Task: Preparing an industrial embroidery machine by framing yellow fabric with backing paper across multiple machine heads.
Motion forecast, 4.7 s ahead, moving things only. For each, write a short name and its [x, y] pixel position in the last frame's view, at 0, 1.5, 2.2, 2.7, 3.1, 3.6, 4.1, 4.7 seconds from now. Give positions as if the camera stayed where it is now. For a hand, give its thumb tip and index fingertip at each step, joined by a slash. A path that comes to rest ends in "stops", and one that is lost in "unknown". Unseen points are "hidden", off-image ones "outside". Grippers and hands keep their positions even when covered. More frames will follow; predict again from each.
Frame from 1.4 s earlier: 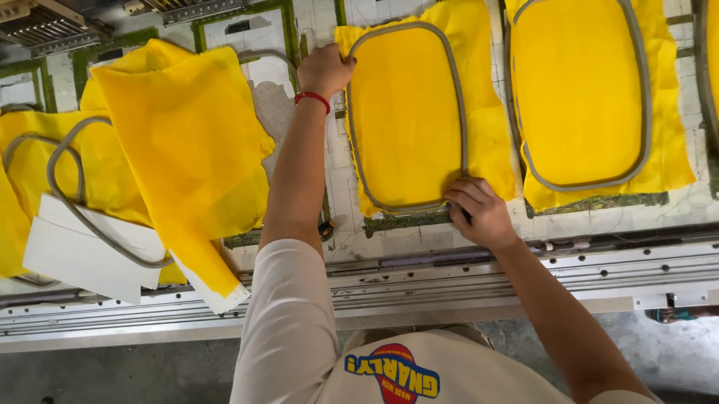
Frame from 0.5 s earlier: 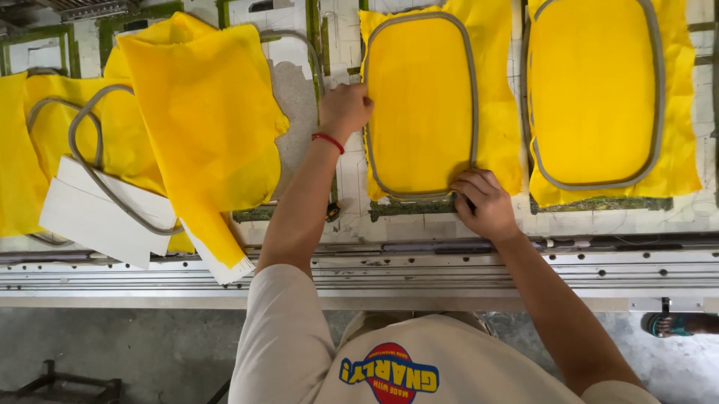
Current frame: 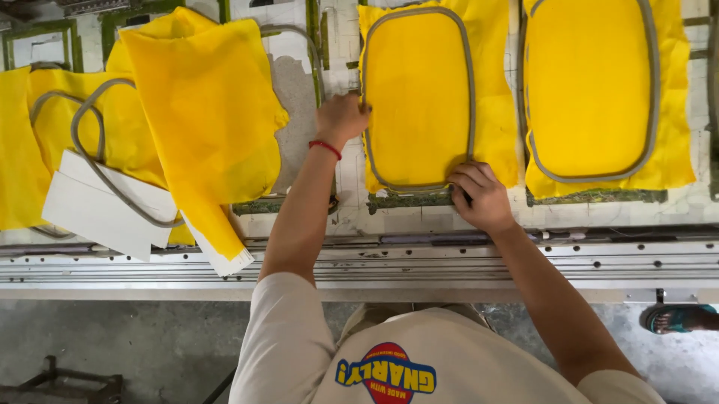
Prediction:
yellow fabric piece: [202, 114] [202, 114] [202, 114] [202, 114] [202, 114] [206, 117] [228, 103] [81, 142]
yellow fabric piece: [174, 22] [174, 22] [174, 22] hidden hidden hidden hidden [170, 170]
gray embroidery hoop: [129, 154] [129, 154] [129, 154] [129, 154] [129, 154] [129, 154] [129, 154] [3, 148]
stack of white backing sheets: [108, 204] [108, 204] [108, 204] [108, 204] [108, 204] [108, 204] [110, 203] outside
bundle of white paper strips: [219, 254] [219, 254] [219, 254] [219, 254] [219, 254] [219, 254] [218, 208] [70, 258]
left hand: [370, 108]/[358, 112] [375, 145]/[369, 152] [383, 161]/[371, 163] [389, 188]/[377, 166] [323, 227]/[313, 211] [146, 312]/[134, 295] [96, 225]/[97, 210] outside
right hand: [454, 182]/[447, 179] [450, 184]/[443, 180] [451, 184]/[445, 181] [458, 193]/[448, 184] [408, 210]/[396, 198] [165, 227]/[173, 177] [177, 194]/[185, 150] outside

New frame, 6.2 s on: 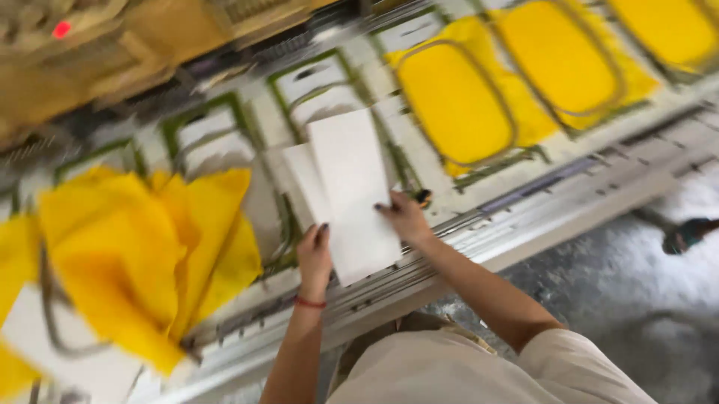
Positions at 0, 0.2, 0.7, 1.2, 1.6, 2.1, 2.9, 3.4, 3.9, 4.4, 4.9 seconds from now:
stack of white backing sheets: [67, 353] [67, 353] [67, 353] [67, 353] [67, 353] [67, 353] [60, 339] [33, 325] stops
wide white backing sheet: [354, 193] [360, 178] [365, 140] [367, 141] [369, 142] [374, 137] stops
wide white backing sheet: [306, 189] [326, 202] [321, 156] [322, 156] [321, 154] [318, 164] stops
bundle of white paper strips: [180, 370] [180, 370] [180, 370] [180, 370] [180, 370] [180, 370] [180, 370] [188, 338] [197, 305] [207, 270] [263, 247]
left hand: [326, 228]/[328, 233] [334, 224]/[334, 218] [318, 169]/[310, 176] [343, 217]/[320, 204] [331, 219]/[319, 201] [321, 227]/[302, 215] [116, 357]/[78, 369] [168, 370]/[111, 356] unknown
right hand: [376, 207]/[379, 197] [380, 191]/[381, 180] [385, 143]/[389, 125] [399, 171]/[400, 143] [404, 170]/[401, 149] [419, 160]/[416, 141] [344, 270]/[334, 258] [296, 352]/[289, 339] [344, 328]/[335, 311] [421, 286]/[406, 275] [325, 269]/[317, 262]

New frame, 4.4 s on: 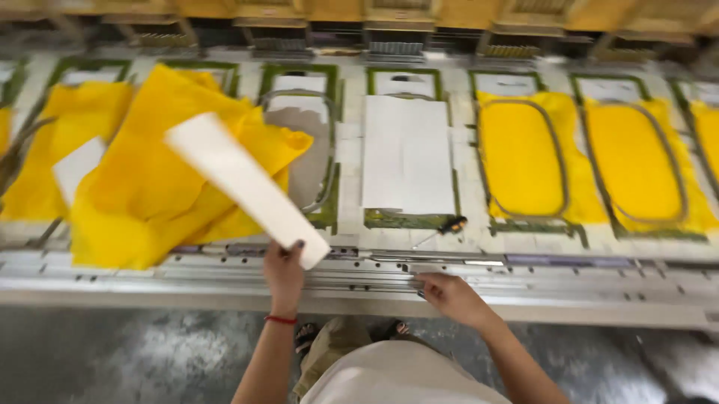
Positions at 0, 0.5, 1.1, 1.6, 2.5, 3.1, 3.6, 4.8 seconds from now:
yellow fabric piece: [152, 168] [152, 168] [152, 168] [152, 168] [152, 168] [152, 168] [161, 171] [293, 156]
bundle of white paper strips: [247, 189] [301, 194] [289, 200] [289, 189] [274, 179] stops
white paper strip: hidden hidden [341, 188] [427, 153] [426, 150] [416, 103] stops
left hand: [297, 241]/[287, 236] [329, 236]/[315, 227] [278, 230]/[272, 228] [286, 207]/[282, 203] [381, 183]/[375, 169] [349, 205]/[337, 191] [209, 232]/[200, 219] [181, 154]/[200, 123]
right hand: [424, 291]/[414, 276] [347, 235]/[341, 229] [378, 205]/[374, 201] [442, 189]/[447, 180] [440, 194]/[439, 182] [455, 223]/[451, 209] [423, 257]/[413, 247] [236, 192]/[242, 173]

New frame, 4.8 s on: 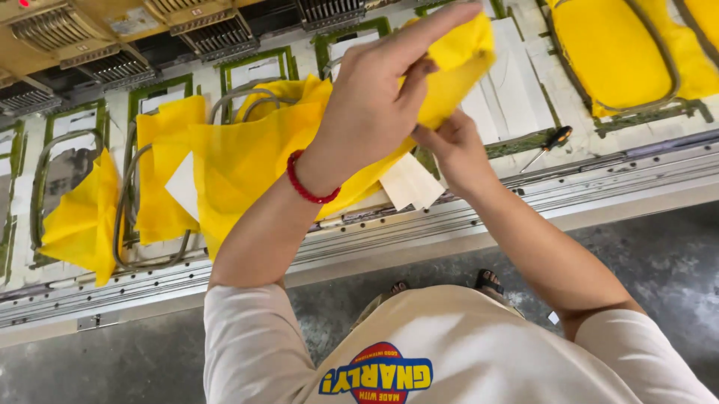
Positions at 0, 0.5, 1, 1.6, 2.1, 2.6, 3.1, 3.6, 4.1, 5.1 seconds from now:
yellow fabric piece: [438, 84] [546, 96] [613, 111] [560, 125] [573, 122] [544, 133] [537, 133] [555, 130] [543, 77] [531, 73]
left hand: [413, 71]/[470, 12] outside [457, 3]/[446, 32] [439, 62]/[446, 57] [440, 59]/[447, 54] [428, 68]/[432, 63] [434, 68]/[431, 65] [439, 61]/[439, 63] [422, 18]/[422, 24] [385, 116]/[382, 108]
right hand: [412, 125]/[408, 107] [711, 82]/[687, 48] outside [623, 35]/[626, 17] [465, 65]/[465, 58] outside [711, 69]/outside [679, 34]/[675, 30] outside unknown

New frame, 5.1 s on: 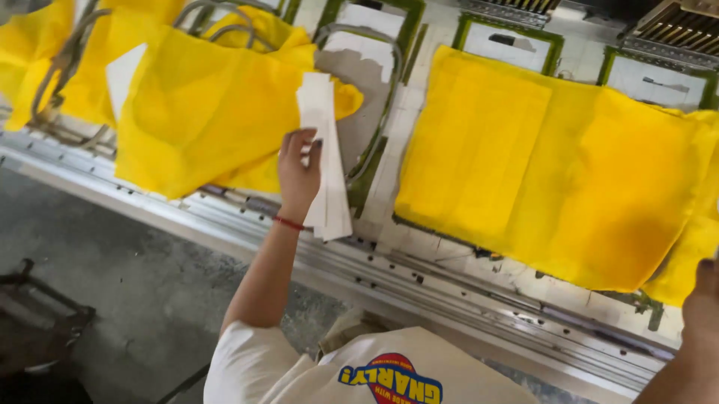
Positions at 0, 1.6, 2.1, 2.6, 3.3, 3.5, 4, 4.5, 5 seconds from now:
gray embroidery hoop: [197, 62] [197, 62] [197, 62] [197, 62] [220, 72] [192, 58] outside [487, 168] [483, 150]
left hand: [317, 146]/[319, 135] [148, 79]/[145, 78] [141, 58]/[147, 65] [167, 83]/[152, 75] [174, 82]/[168, 73] [140, 66]/[138, 59] outside [413, 185]/[412, 165] [429, 147]/[431, 132]

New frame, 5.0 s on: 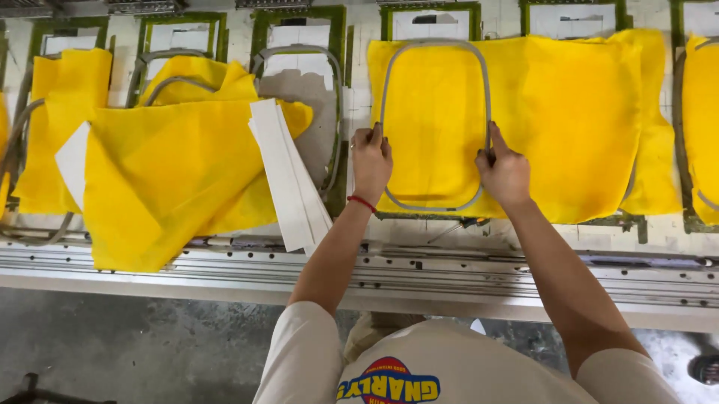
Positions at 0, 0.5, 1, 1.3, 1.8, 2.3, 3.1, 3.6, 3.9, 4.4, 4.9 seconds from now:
left hand: [383, 139]/[380, 124] [383, 139]/[377, 121] [377, 98]/[377, 78] [381, 103]/[379, 82] [382, 106]/[384, 84] [384, 104]/[386, 88] [383, 120]/[384, 105] [386, 126]/[384, 109] [404, 126]/[384, 111] [407, 133]/[381, 113] [399, 137]/[382, 119]
right hand: [486, 153]/[492, 123] [474, 150]/[482, 124] [482, 103]/[487, 83] [472, 110]/[474, 85] [479, 112]/[478, 85] [483, 110]/[476, 89] [473, 109]/[476, 88] [480, 107]/[477, 99] [451, 119]/[476, 97] [457, 117]/[479, 101] [442, 133]/[478, 106]

